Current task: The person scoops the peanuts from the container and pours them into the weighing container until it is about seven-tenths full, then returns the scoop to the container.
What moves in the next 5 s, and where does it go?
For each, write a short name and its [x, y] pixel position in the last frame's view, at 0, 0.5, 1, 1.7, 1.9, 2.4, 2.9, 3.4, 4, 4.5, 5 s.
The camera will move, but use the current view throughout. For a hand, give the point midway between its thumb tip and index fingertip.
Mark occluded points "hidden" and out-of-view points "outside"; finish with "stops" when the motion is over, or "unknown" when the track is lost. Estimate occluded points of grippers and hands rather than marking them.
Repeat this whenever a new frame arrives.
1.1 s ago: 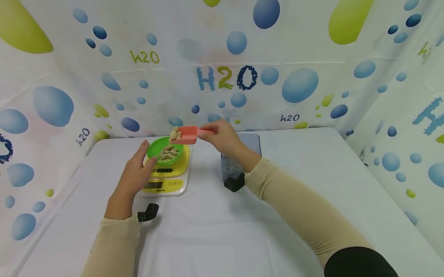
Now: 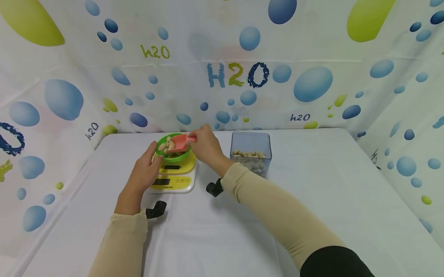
pink plastic scoop: [180, 142] [183, 141] [192, 138] [228, 134] [241, 132] [258, 133] [259, 140] [257, 150] [252, 151] stops
right hand: [182, 141] [184, 138] [194, 135] [233, 131] [247, 129] [262, 132] [261, 138] [255, 146] [251, 150] stops

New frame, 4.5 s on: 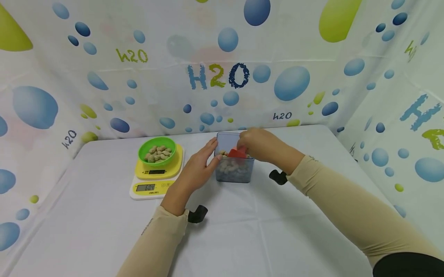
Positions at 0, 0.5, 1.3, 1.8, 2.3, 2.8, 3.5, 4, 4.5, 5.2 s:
pink plastic scoop: [237, 153] [236, 152] [234, 149] [235, 146] [237, 143] [237, 143] [240, 144] [238, 136] [211, 128] [179, 133]
scoopful of peanuts: hidden hidden [224, 153] [225, 151] [224, 147] [223, 145] [227, 145] [224, 135] [196, 128] [167, 134]
right hand: [237, 152] [237, 151] [234, 148] [238, 145] [240, 143] [240, 142] [244, 142] [243, 134] [215, 127] [182, 131]

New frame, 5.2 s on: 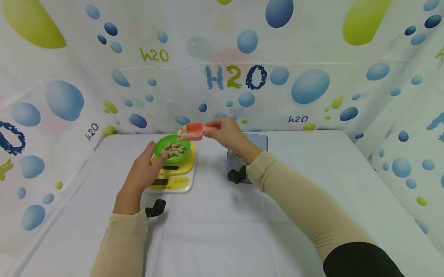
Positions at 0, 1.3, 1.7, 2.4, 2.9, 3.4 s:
pink plastic scoop: [195, 132] [193, 133] [202, 130] [248, 133] [246, 149] [244, 150]
right hand: [198, 129] [194, 131] [205, 130] [254, 132] [251, 147] [248, 147]

